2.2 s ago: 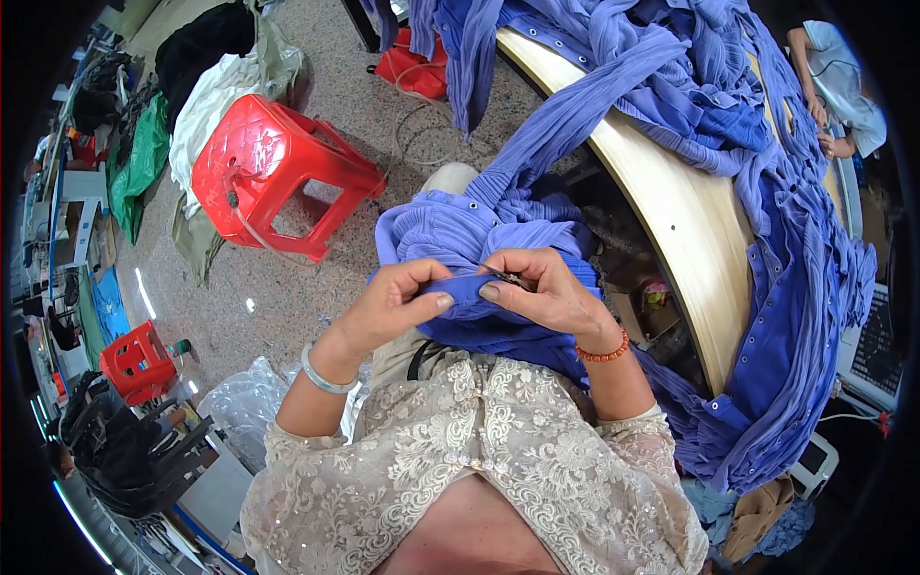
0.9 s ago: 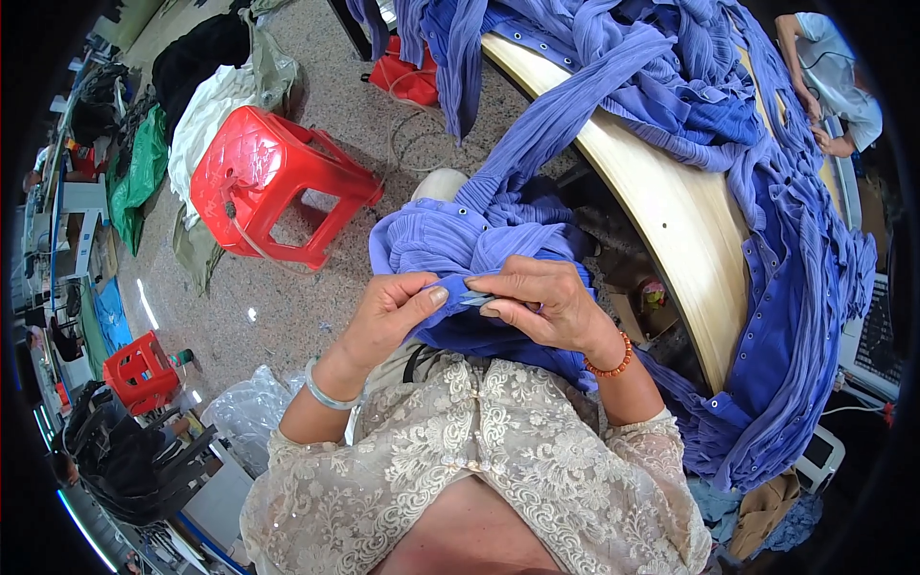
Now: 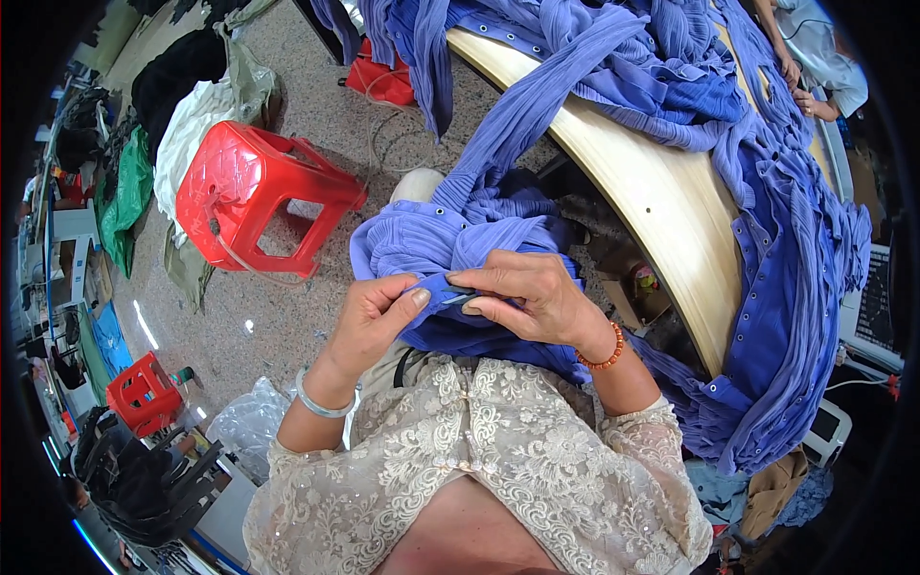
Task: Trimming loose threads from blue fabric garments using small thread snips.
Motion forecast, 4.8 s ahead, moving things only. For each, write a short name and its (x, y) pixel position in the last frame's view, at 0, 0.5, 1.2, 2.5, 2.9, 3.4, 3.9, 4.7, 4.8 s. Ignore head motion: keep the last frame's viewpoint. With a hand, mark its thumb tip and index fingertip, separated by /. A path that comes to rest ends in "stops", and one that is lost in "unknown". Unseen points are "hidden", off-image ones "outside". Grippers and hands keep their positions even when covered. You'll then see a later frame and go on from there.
small thread snips: (464, 299) (477, 296) (465, 293) (469, 285) (469, 285) (468, 283) (468, 282) (474, 343) (482, 363)
left hand: (424, 293)/(430, 307) (429, 293)/(433, 309) (424, 279)/(442, 271) (425, 276)/(441, 268) (430, 279)/(444, 266) (435, 279)/(450, 269) (436, 279)/(451, 269) (432, 283)/(450, 274) (428, 279)/(445, 269)
right hand: (477, 304)/(462, 278) (489, 304)/(475, 281) (470, 306)/(468, 271) (474, 299)/(472, 263) (474, 299)/(471, 263) (474, 296)/(471, 262) (481, 290)/(474, 263) (481, 349)/(467, 338) (479, 365)/(468, 349)

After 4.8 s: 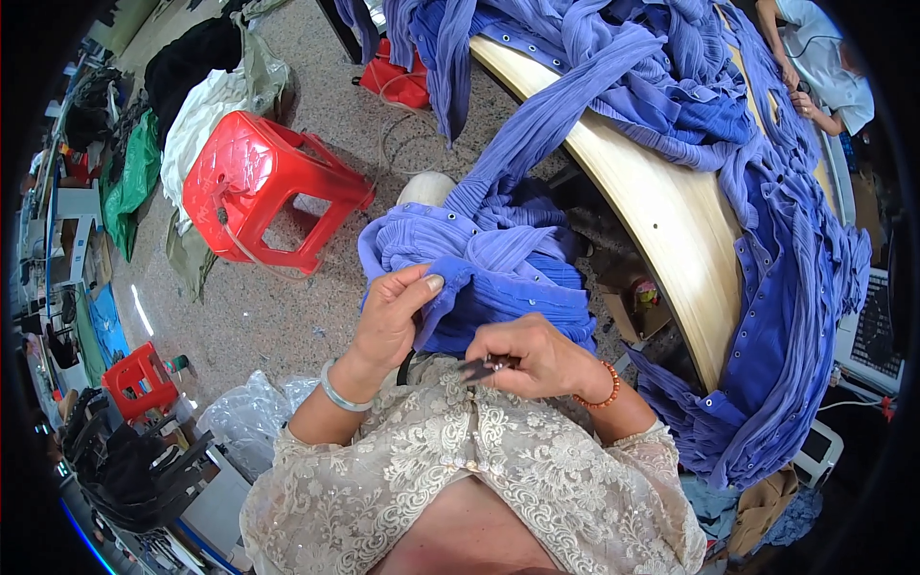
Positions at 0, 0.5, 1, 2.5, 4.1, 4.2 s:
blue pleated garment: (474, 266) (463, 268) (458, 258) (485, 285) (443, 288) (436, 285)
small thread snips: (487, 367) (510, 255) (457, 330) (546, 289) stops
left hand: (438, 281)/(456, 272) (421, 294)/(441, 286) (430, 283)/(451, 289) (423, 305)/(416, 302) (528, 306)/(513, 317) (524, 306)/(509, 316)
right hand: (484, 368)/(475, 352) (487, 261)/(485, 255) (481, 307)/(462, 300) (533, 303)/(523, 306) (530, 307)/(528, 270) (526, 308)/(524, 276)

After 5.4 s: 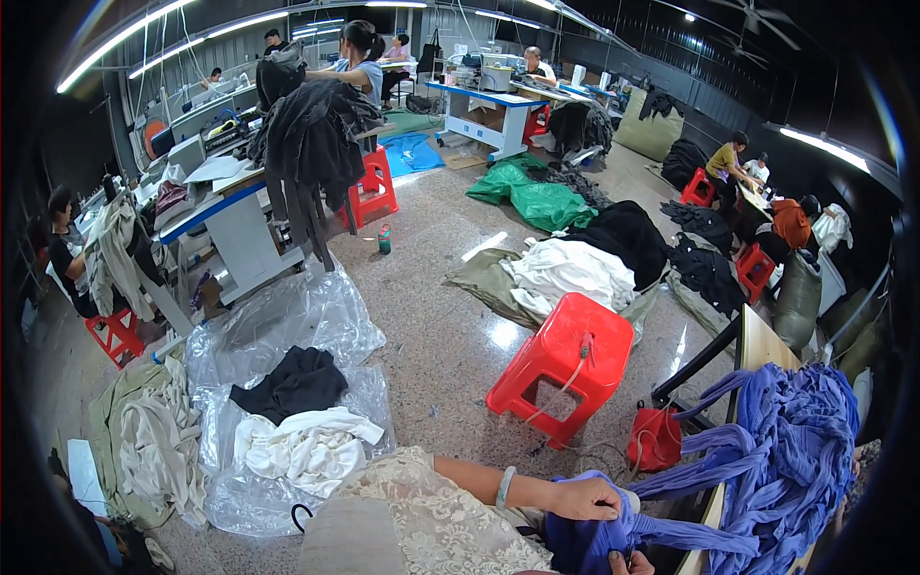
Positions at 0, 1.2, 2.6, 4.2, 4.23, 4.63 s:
blue pleated garment: (597, 529) (613, 521) (623, 546) (622, 540) stops
small thread snips: hidden (618, 565) (633, 573) (600, 561) stops
left hand: (614, 518)/(610, 519) (605, 464)/(605, 470) (595, 558)/(595, 557) (600, 540)/(599, 547) stops
right hand: (612, 552)/(617, 566) (606, 560)/(602, 566) (629, 570)/outside (599, 565)/(619, 553) stops

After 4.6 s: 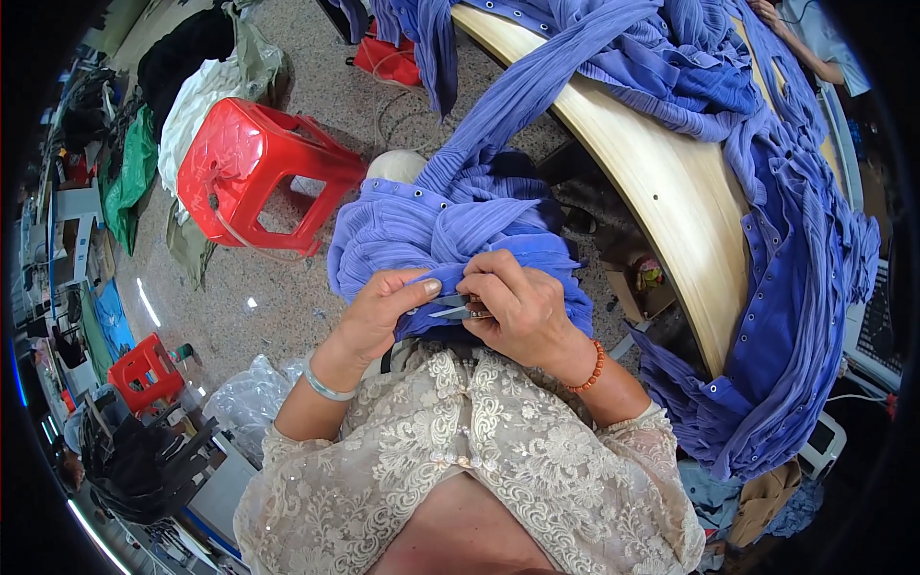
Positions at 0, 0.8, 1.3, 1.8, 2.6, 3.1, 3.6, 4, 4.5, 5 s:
blue pleated garment: (448, 246) (444, 247) (447, 249) (453, 248) (464, 247) stops
small thread snips: (460, 308) (478, 311) (480, 304) (474, 294) (486, 290) (488, 290) (491, 290) (490, 286) (484, 292) (492, 280)
left hand: (433, 284)/(453, 284) (439, 297)/(450, 307) (442, 311)/(451, 304) (446, 296)/(460, 283) (429, 274)/(452, 265) (433, 284)/(453, 267) (445, 299)/(457, 271) (449, 300)/(460, 274) stops
right hand: (480, 306)/(472, 287) (488, 322)/(481, 304) (483, 314)/(491, 294) (471, 283)/(491, 278) (481, 302)/(490, 261) (483, 304)/(490, 263) (489, 304)/(494, 265) (488, 300)/(494, 262) (487, 304)/(491, 266) (496, 292)/(501, 254)

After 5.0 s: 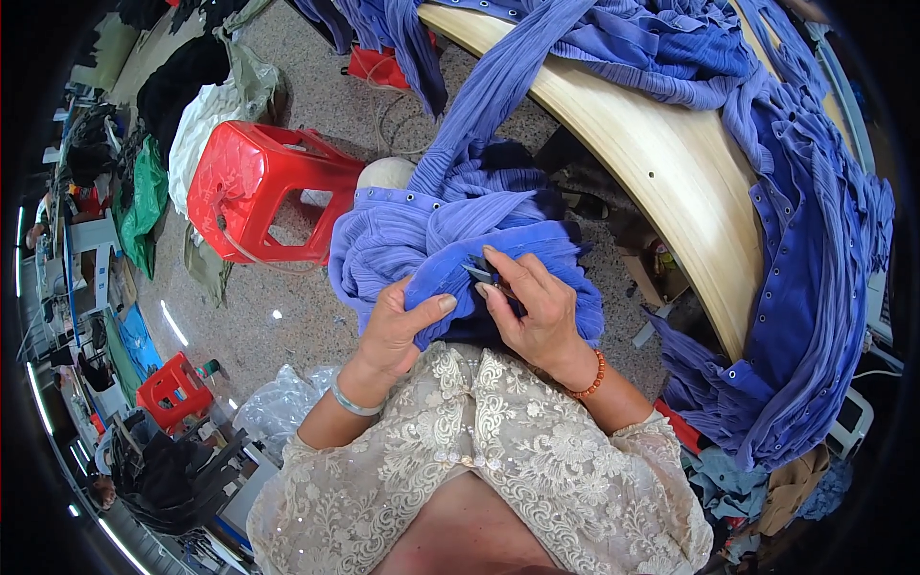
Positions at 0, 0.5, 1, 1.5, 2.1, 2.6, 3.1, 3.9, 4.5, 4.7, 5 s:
small thread snips: (486, 276) (491, 268) (490, 272) (510, 273) (479, 292) (474, 295) (475, 289) (504, 288) (561, 251) (524, 278) (538, 245)
left hand: (449, 300)/(456, 275) (447, 306)/(456, 277) (450, 320)/(460, 291) (430, 272)/(455, 261) (429, 277)/(453, 267) (432, 277)/(456, 268) (435, 274)/(460, 263) (436, 276)/(469, 272) (441, 292)/(465, 279) (439, 289)/(465, 278) (429, 295)/(455, 284)
right hand: (491, 288)/(492, 249) (490, 284)/(496, 247) (492, 284)/(493, 249) (502, 282)/(500, 252) (485, 305)/(482, 269) (484, 306)/(478, 272) (481, 305)/(480, 271) (483, 300)/(489, 254) (529, 243)/(530, 245) (487, 280)/(490, 252) (512, 236)/(513, 237)

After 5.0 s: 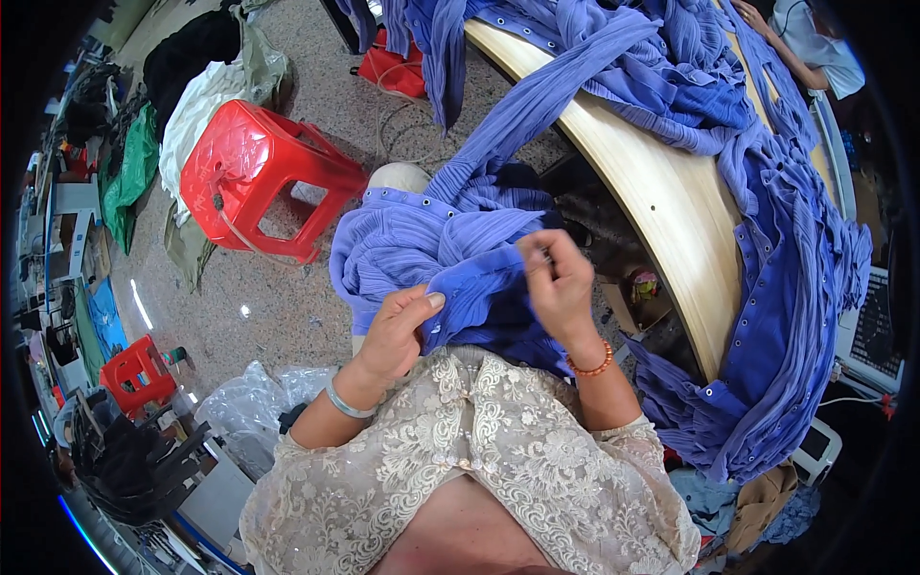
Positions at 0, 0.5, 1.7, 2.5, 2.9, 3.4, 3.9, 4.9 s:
blue pleated garment: (453, 259) (458, 258) (450, 257) (433, 265) (391, 276) (369, 279) (374, 282) (395, 287)
small thread snips: (548, 260) (532, 271) (487, 269) (491, 233) (491, 237) (482, 216) (456, 279) (517, 276)
left hand: (441, 298)/(466, 290) (437, 307)/(459, 287) (405, 302)/(417, 300) (382, 305)/(394, 293) (476, 300)/(469, 287) (426, 251)/(434, 279) (443, 249)/(467, 254) (469, 255)/(485, 270)
right hand: (525, 250)/(525, 251) (509, 262)/(509, 255) (465, 293)/(461, 278) (476, 248)/(488, 272) (475, 256)/(498, 268) (452, 238)/(445, 207) (448, 279)/(432, 260) (506, 264)/(510, 263)

